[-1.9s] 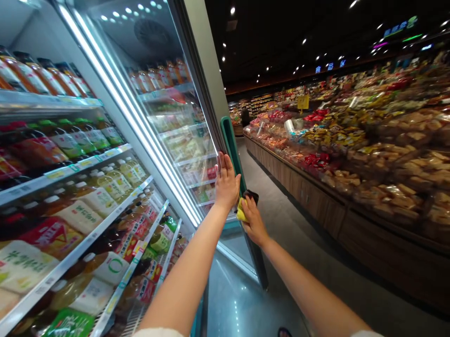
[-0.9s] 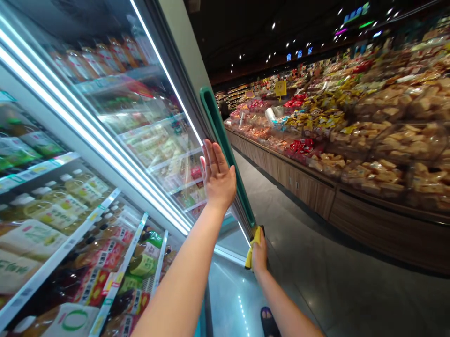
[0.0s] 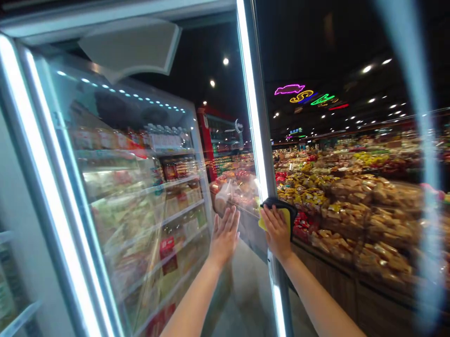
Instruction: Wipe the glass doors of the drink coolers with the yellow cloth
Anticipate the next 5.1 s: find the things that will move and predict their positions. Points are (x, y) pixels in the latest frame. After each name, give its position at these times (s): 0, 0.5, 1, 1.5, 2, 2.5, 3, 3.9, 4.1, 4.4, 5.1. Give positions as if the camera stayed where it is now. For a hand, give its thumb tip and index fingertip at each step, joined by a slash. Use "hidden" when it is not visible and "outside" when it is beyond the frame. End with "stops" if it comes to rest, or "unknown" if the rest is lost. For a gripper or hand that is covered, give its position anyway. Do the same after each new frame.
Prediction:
yellow and black cloth: (277, 216) (265, 202) (230, 146) (226, 99) (223, 93) (213, 103) (200, 109) (174, 117) (168, 129) (157, 119) (148, 135)
glass cooler door: (155, 201) (163, 184) (159, 174) (153, 175) (156, 171) (156, 175) (151, 178) (149, 185) (149, 186) (152, 188) (150, 191)
left hand: (236, 232)/(238, 213) (225, 211)/(226, 196) (221, 181)/(219, 166) (204, 145)/(203, 129) (204, 144)/(204, 128) (195, 140)/(194, 123) (169, 134)/(166, 118) (147, 142)/(144, 126) (142, 144)/(139, 128) (140, 145)/(137, 128) (118, 155)/(113, 140)
right hand: (270, 227)/(261, 213) (264, 205)/(256, 193) (237, 154)/(222, 142) (220, 99)/(215, 83) (213, 89)/(214, 74) (200, 99)/(199, 86) (189, 109)/(187, 92) (163, 114)/(159, 100) (166, 136)/(155, 126) (148, 119)/(142, 104) (141, 139)/(132, 126)

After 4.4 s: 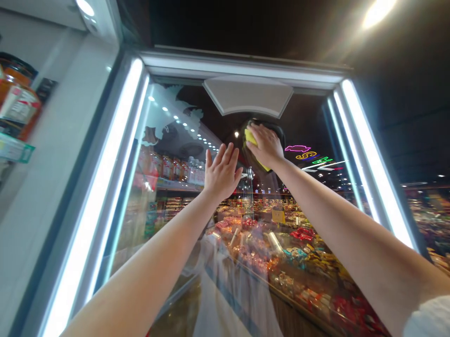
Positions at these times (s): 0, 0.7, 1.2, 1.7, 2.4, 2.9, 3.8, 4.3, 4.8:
yellow and black cloth: (259, 143) (251, 158) (225, 156) (205, 155) (170, 147) (149, 162) (153, 164) (194, 168) (233, 176)
glass cooler door: (239, 229) (240, 235) (238, 235) (242, 243) (233, 234) (234, 235) (238, 236) (248, 237) (251, 239)
left hand: (241, 167)/(240, 148) (211, 176)/(207, 157) (190, 183)/(188, 164) (172, 189)/(169, 170) (159, 210)/(154, 186) unknown
right hand: (251, 142)/(248, 127) (241, 161)/(235, 146) (210, 158)/(207, 145) (192, 159)/(188, 147) (158, 155)/(152, 140) (136, 171)/(128, 159) (140, 176)/(131, 166) (186, 178)/(181, 163) (228, 184)/(217, 168)

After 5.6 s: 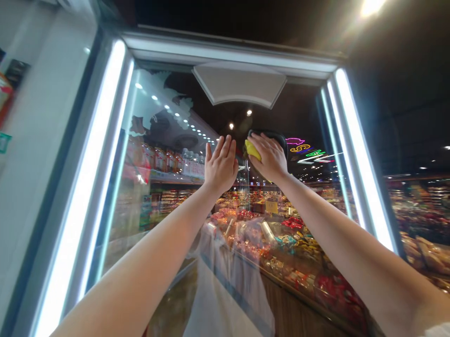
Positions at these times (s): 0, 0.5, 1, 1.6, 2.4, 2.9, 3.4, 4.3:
yellow and black cloth: (260, 150) (275, 149) (295, 156) (327, 162) (336, 172) (340, 191) (340, 187) (325, 185)
glass cooler door: (229, 215) (223, 210) (222, 205) (239, 203) (251, 202) (257, 199) (250, 203) (229, 210)
left hand: (235, 160)/(237, 140) (252, 157)/(253, 136) (272, 160)/(276, 139) (294, 169)/(299, 151) (313, 178)/(318, 160) (313, 184)/(321, 164) (307, 188)/(312, 168) (277, 189)/(281, 170)
right hand: (252, 155)/(248, 138) (268, 153)/(263, 136) (288, 161)/(283, 145) (315, 161)/(312, 146) (326, 169)/(327, 155) (329, 187)/(332, 171) (327, 188)/(327, 172) (313, 186)/(315, 170)

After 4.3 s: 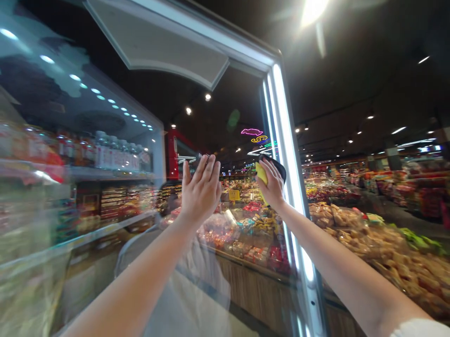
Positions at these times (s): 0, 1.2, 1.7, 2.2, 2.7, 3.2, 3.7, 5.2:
yellow and black cloth: (266, 175) (207, 198) (194, 196) (156, 198) (132, 209) (105, 222) (72, 219) outside
glass cooler door: (155, 215) (110, 248) (117, 264) (139, 256) (158, 264) (164, 262) (170, 249) (159, 257)
left hand: (220, 183)/(223, 161) (165, 211)/(167, 183) (127, 231)/(130, 199) (96, 242)/(96, 206) (58, 254)/(59, 214) (28, 257)/(18, 217) outside outside
right hand: (257, 176)/(258, 161) (196, 207)/(192, 186) (183, 204)/(185, 182) (140, 210)/(135, 190) (114, 233)/(95, 217) (79, 242)/(62, 219) (35, 241)/(18, 217) outside

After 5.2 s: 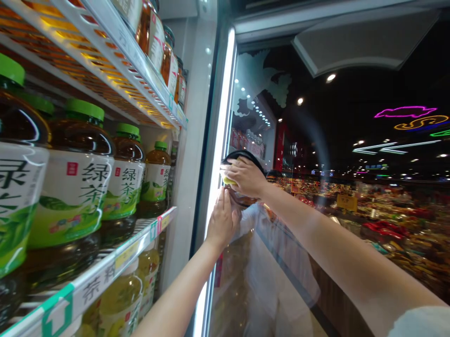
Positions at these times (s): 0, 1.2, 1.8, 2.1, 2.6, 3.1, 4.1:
yellow and black cloth: (238, 174) (325, 174) (358, 198) (385, 193) (421, 202) outside outside
glass cooler door: (327, 211) (313, 204) (296, 195) (292, 188) (329, 179) (364, 177) (372, 183)
left hand: (233, 211)/(229, 188) (283, 183)/(287, 160) (319, 188)/(327, 164) (339, 191)/(350, 167) (384, 195)/(404, 168) (431, 203)/outside outside
right hand: (231, 181)/(222, 174) (314, 180)/(312, 161) (345, 205)/(339, 185) (371, 196)/(371, 175) (407, 208)/(407, 186) outside outside

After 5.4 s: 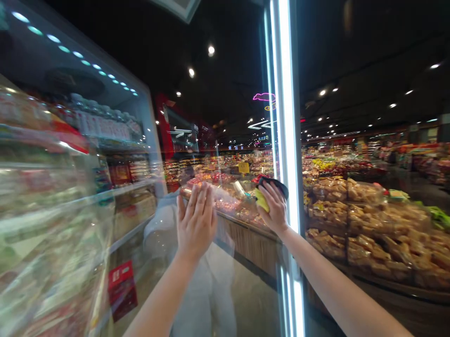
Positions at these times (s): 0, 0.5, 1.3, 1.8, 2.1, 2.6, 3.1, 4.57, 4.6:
yellow and black cloth: (266, 196) (255, 197) (227, 215) (212, 207) (187, 212) (154, 227) (133, 236) outside outside
glass cooler door: (151, 192) (115, 180) (106, 192) (100, 203) (106, 207) (111, 207) (137, 209) (126, 217) (126, 219)
left hand: (213, 210)/(212, 187) (192, 215)/(189, 192) (175, 226)/(167, 204) (157, 233)/(139, 211) (149, 237)/(129, 215) (105, 242)/(71, 220) (62, 262)/(3, 244) outside outside
right hand: (256, 202)/(255, 186) (243, 205)/(244, 187) (219, 223)/(215, 204) (202, 214)/(198, 196) (181, 225)/(171, 205) (149, 240)/(130, 220) (125, 253)/(98, 234) outside outside

